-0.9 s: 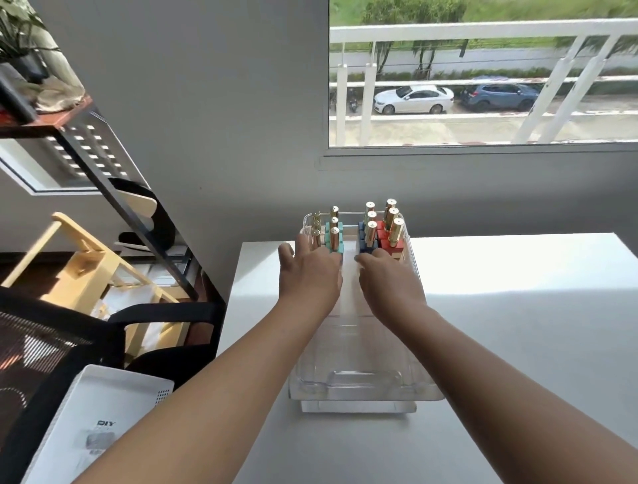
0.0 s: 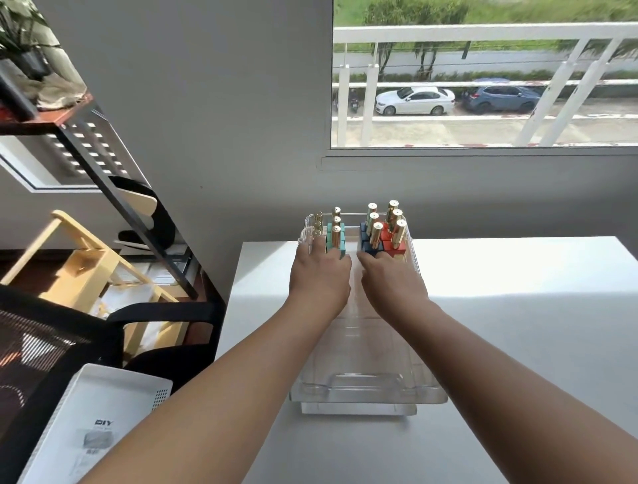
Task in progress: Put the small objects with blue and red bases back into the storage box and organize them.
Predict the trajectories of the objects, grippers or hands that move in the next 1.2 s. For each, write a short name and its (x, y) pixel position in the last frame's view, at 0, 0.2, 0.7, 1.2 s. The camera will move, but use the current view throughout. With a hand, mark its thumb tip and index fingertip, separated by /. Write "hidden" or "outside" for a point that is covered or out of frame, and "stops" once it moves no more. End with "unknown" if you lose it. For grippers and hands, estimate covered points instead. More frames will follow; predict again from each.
left hand: (342, 272)/(342, 258) (343, 271)/(344, 253) (345, 274)/(345, 245) (322, 294)/(322, 293)

